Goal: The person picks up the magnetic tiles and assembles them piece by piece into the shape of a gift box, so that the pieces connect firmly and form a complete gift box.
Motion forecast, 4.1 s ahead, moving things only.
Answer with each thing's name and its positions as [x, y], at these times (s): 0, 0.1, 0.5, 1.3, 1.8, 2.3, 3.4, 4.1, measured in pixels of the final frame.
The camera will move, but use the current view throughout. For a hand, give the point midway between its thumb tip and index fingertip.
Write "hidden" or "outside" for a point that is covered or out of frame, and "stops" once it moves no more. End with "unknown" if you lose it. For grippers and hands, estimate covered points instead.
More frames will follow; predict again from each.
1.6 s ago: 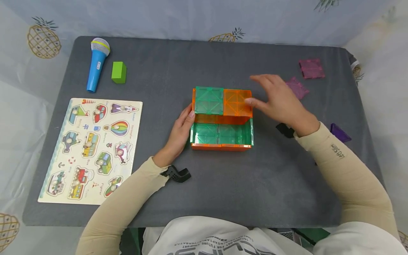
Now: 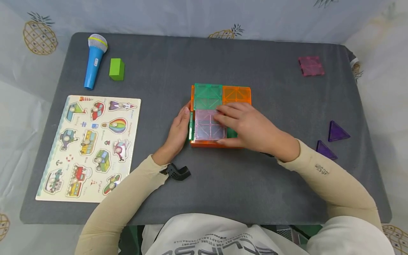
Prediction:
pink square magnetic tile: [210, 125] [208, 127] [207, 126] [213, 96] stops
pink square magnetic tile: [311, 66] [311, 66] [311, 66] [308, 64] [251, 108] [236, 126] [241, 96] [241, 96]
purple triangular magnetic tile: [337, 132] [337, 132] [337, 132] [337, 132] [337, 132] [337, 132] [334, 131] [324, 104]
orange and green magnetic tile box: [221, 116] [222, 117] [222, 117] [221, 117] [222, 116] [222, 116] [226, 89] [226, 89]
right hand: [217, 129] [213, 132] [217, 127] [312, 65] [255, 108] [239, 134] [336, 119] [324, 97]

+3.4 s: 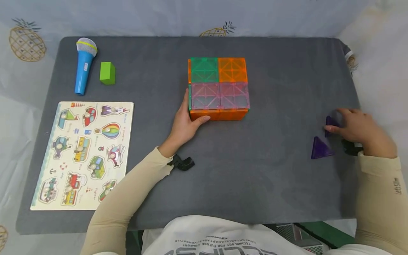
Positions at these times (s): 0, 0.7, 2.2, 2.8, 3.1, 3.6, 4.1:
purple triangular magnetic tile: [331, 126] [319, 99] [207, 77] stops
purple triangular magnetic tile: [320, 149] [320, 149] [320, 148] [311, 136] [290, 121] [268, 107] [261, 107]
right hand: [332, 114] [319, 93] [321, 150] [311, 137] [292, 121] [279, 110] [265, 109]

